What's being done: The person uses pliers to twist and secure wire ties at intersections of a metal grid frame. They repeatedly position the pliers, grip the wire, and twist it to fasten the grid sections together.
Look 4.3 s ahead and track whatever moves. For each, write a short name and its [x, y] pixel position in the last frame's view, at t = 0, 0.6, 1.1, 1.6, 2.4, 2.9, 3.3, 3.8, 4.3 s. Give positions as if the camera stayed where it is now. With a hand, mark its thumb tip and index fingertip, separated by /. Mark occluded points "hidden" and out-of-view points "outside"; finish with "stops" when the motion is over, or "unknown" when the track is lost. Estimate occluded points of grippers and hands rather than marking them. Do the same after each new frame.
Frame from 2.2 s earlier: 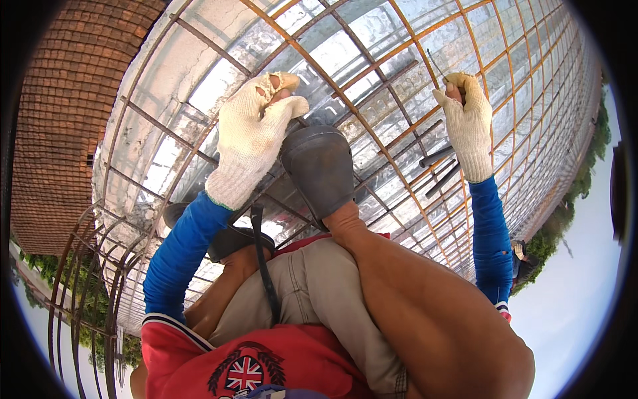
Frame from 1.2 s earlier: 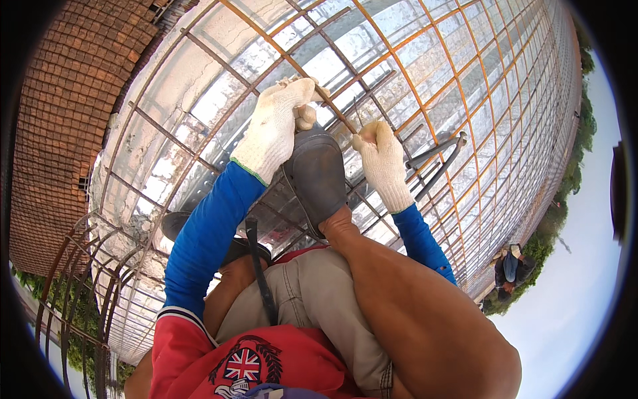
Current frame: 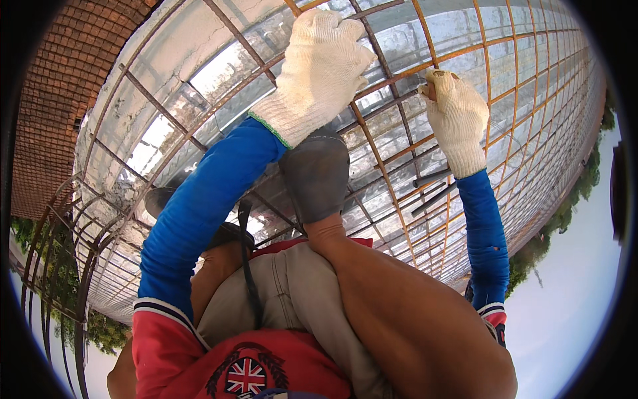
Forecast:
thin metal tie wire: [413, 92] [404, 91] [403, 89] [402, 88] [400, 85] [401, 91] [409, 90] [404, 93] [408, 84]
left hand: [355, 73]/[357, 56] [364, 71]/[371, 67] [368, 69]/[373, 66] [372, 85]/[376, 76] [387, 83]/[388, 70] [390, 85]/[388, 73] [389, 87]/[384, 75] [393, 96]/[392, 84] [398, 98]/[392, 84]
right hand: [422, 87]/[427, 75] [419, 90]/[416, 76] [419, 93]/[420, 79] [403, 96]/[409, 92] [411, 95]/[403, 94] [411, 109]/[402, 108] [430, 106]/[425, 104] [420, 111]/[408, 108] [421, 91]/[421, 79]

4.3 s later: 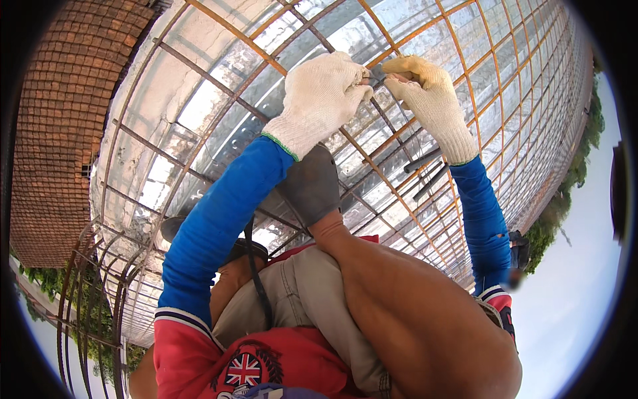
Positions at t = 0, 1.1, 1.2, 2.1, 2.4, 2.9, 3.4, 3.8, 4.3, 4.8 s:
black-handled pincer pliers: [431, 169] [431, 169] [431, 169] [431, 169] [431, 169] [431, 169] [431, 169] [457, 157] [423, 132] [400, 130]
thin metal tie wire: [374, 78] [446, 55] [443, 62] [349, 83] [348, 88] [353, 97] hidden hidden hidden hidden
left hand: [367, 93]/[359, 81] [394, 52]/[380, 42] [392, 49]/[378, 39] [323, 96]/[316, 84] [329, 104]/[321, 92] [348, 122]/[336, 106] [362, 138]/[356, 122] [391, 163]/[382, 152] [433, 174]/[426, 189] [412, 153]/[411, 177]
right hand: [387, 81]/[386, 69] [351, 79]/[365, 81] [351, 80]/[366, 87] [375, 87]/[370, 73] [363, 90]/[371, 80] [358, 90]/[369, 85] [446, 152]/[459, 156] [451, 174]/[454, 174] [452, 172]/[451, 136] [431, 159]/[431, 133]

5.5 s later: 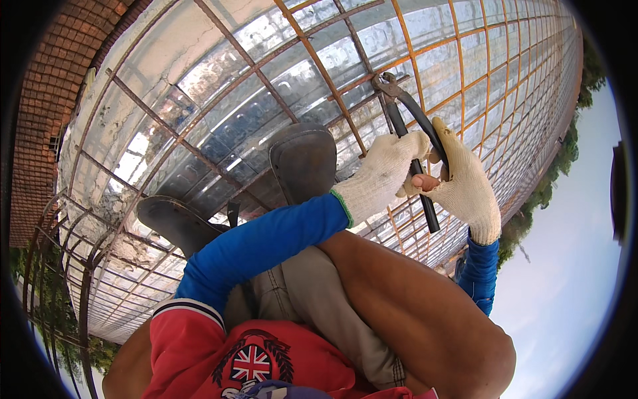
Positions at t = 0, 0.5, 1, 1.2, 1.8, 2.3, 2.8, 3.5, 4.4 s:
left hand: [421, 132]/[427, 159] [429, 135]/[428, 162] [432, 139]/[428, 162] [427, 143]/[411, 157] [392, 107]/[392, 108] [441, 149]/[442, 163] [441, 176]/[443, 182] [431, 190]/[432, 193] [438, 203]/[436, 205]
right hand: [415, 182]/[436, 126] [427, 185]/[438, 121] [430, 175]/[439, 146] [427, 169]/[430, 154] [433, 159]/[438, 176] [439, 145]/[442, 176] [427, 173]/[447, 127] [412, 155]/[430, 119] [412, 163]/[430, 148]

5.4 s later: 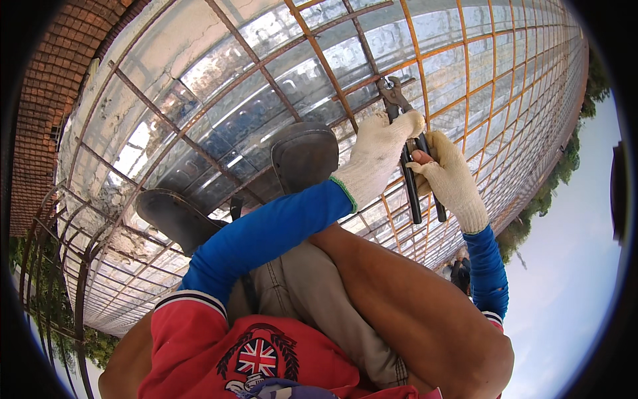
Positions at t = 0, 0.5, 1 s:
left hand: [416, 116]/[415, 132] [426, 123]/[416, 145] [420, 111]/[421, 127]
right hand: [412, 163]/[418, 152] [410, 178]/[430, 144] [425, 185]/[427, 181]

